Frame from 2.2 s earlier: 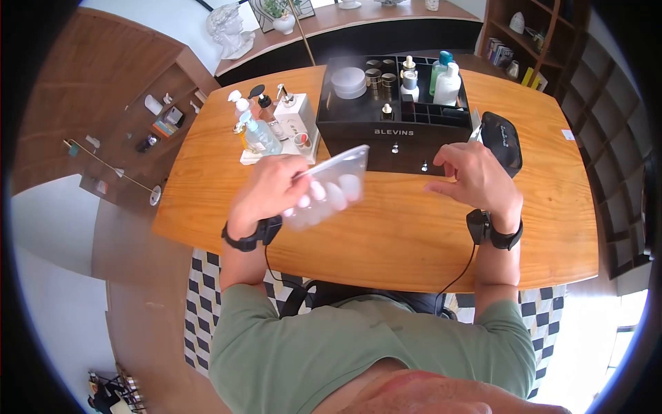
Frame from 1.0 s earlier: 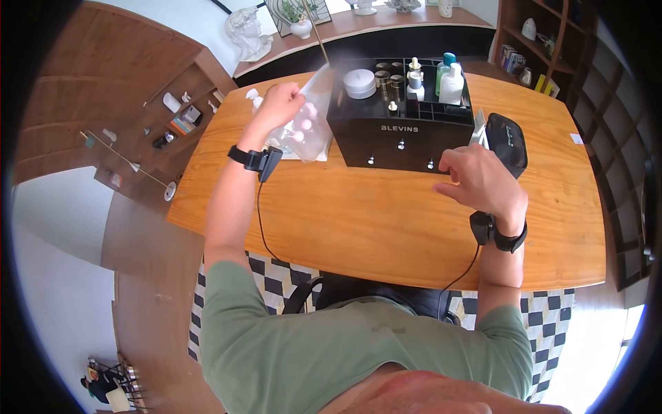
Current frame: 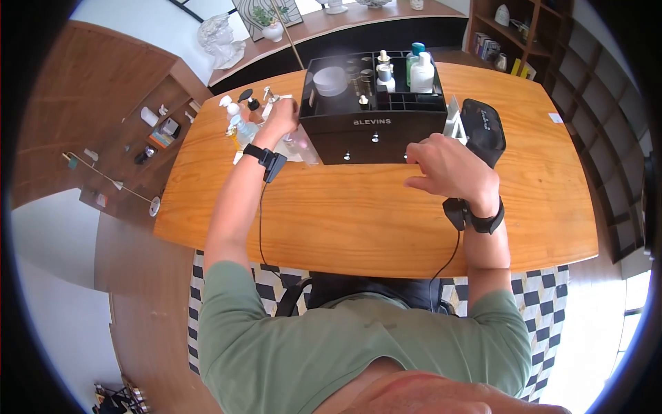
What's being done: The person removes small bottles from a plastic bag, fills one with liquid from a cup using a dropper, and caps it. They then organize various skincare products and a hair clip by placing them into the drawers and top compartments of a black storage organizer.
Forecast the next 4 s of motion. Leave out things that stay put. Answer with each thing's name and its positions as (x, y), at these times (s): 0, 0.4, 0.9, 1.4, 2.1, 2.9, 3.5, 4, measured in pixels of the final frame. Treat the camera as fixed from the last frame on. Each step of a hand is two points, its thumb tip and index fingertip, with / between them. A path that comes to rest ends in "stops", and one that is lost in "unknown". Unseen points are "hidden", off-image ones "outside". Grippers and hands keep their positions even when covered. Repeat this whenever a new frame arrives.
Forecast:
left hand: (293, 117)/(292, 115) (291, 118)/(292, 108) (280, 115)/(271, 118) (328, 173)/(318, 184) (327, 173)/(327, 175) (343, 157)/(348, 162) stops
right hand: (414, 182)/(422, 163) (418, 176)/(424, 157) (522, 109)/(533, 105) (460, 143)/(464, 131) (413, 171)/(419, 153) (410, 178)/(414, 157) (409, 181)/(407, 155) (409, 181)/(406, 156)

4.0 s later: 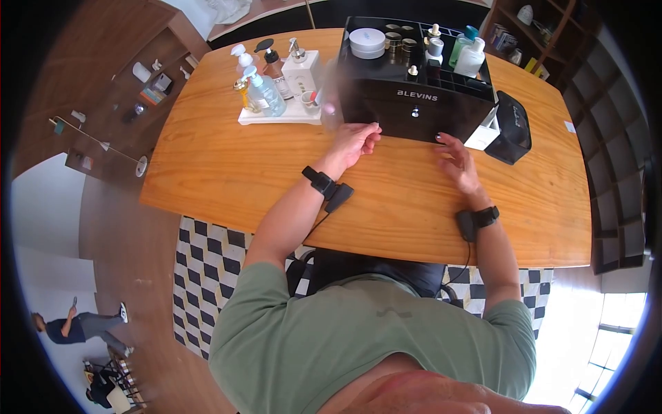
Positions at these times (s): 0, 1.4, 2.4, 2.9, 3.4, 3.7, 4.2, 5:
black drawer with red bow: (376, 121) (374, 154) stops
black drawer with gray lining: (439, 131) (439, 131) (446, 150) (444, 164) (441, 169) stops
left hand: (376, 125)/(378, 132) (367, 191)/(371, 198) (367, 188)/(371, 192) (366, 187)/(371, 191) (371, 215)/(351, 221) (306, 116)/(295, 137) (350, 134)/(328, 141) (350, 138)/(330, 147)
right hand: (440, 162)/(439, 136) (444, 163)/(442, 135) (455, 166)/(461, 159) (449, 193)/(459, 190) (453, 199)/(461, 198) (454, 193)/(461, 192) (454, 182)/(458, 181) (443, 176)/(443, 135)

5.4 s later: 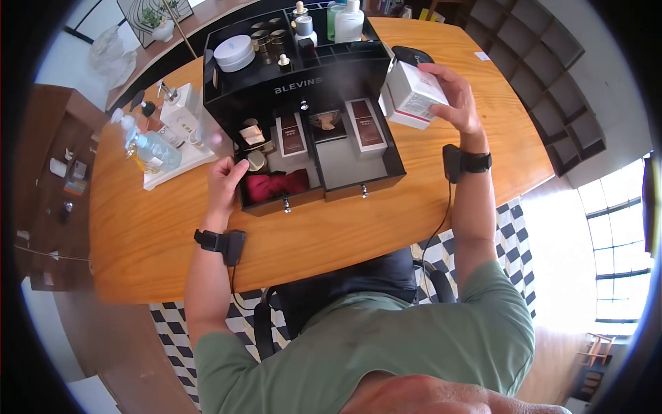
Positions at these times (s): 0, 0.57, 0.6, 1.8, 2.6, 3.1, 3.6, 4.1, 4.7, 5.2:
white cube box with red stripe: (414, 95) (421, 124) (420, 124) (414, 116) stops
right hand: (431, 111)/(418, 69) (433, 134)/(420, 101) (433, 135)/(420, 101) (374, 159)/(363, 134) (375, 139)/(360, 136) (379, 138)/(383, 137) (376, 139)/(367, 129) (372, 135)/(356, 134) (361, 147)/(345, 143) (343, 145)/(328, 121)

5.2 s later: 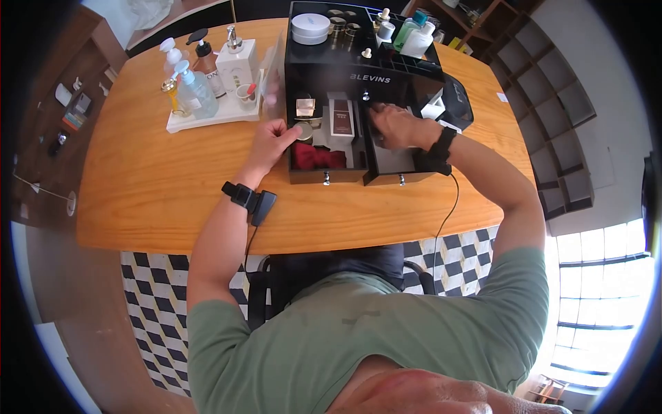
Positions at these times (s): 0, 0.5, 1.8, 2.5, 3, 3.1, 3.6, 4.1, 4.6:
white cube box with red stripe: (449, 127) (449, 127) (449, 127) (495, 136) (485, 141) (487, 144) (479, 141) (464, 143) (473, 144)
small dark square compact: (376, 116) (384, 129) (468, 160) (474, 161) stops
right hand: (382, 140)/(373, 116) (396, 149)/(390, 124) (465, 160)/(474, 138) (503, 143)/(485, 126) (491, 149)/(480, 134) (493, 150)/(483, 135) (476, 146)/(481, 138) (446, 150)/(477, 136) (486, 149)/(468, 136)

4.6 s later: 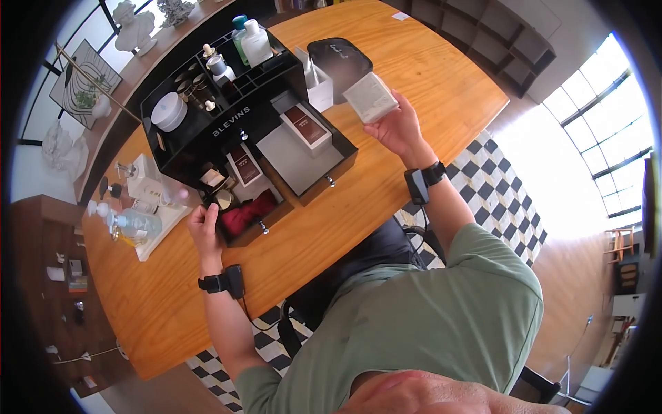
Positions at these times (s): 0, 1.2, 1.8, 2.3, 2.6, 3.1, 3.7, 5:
white cube box with red stripe: (370, 98) (362, 110) (361, 110) (370, 115) (367, 114) (367, 117) (374, 106) (383, 104)
right hand: (394, 89)/(369, 89) (376, 107)/(357, 105) (376, 106)/(352, 107) (388, 120)/(368, 127) (383, 124)/(368, 129) (376, 133)/(382, 140) (366, 119)/(385, 95) (400, 114)/(382, 93)

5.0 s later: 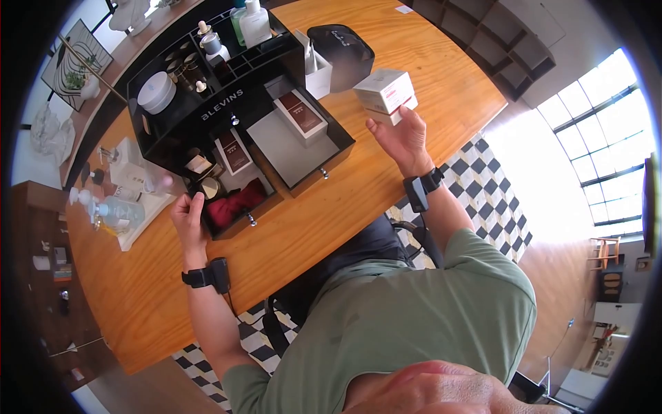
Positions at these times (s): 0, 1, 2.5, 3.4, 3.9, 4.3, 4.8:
white cube box with red stripe: (386, 96) (389, 100) (352, 106) (357, 94) stops
right hand: (403, 108)/(384, 85) (405, 107)/(386, 85) (353, 117)/(365, 91) (320, 136)/(296, 119) (322, 136)/(289, 121) (304, 152)/(284, 120) (298, 143)/(293, 116)

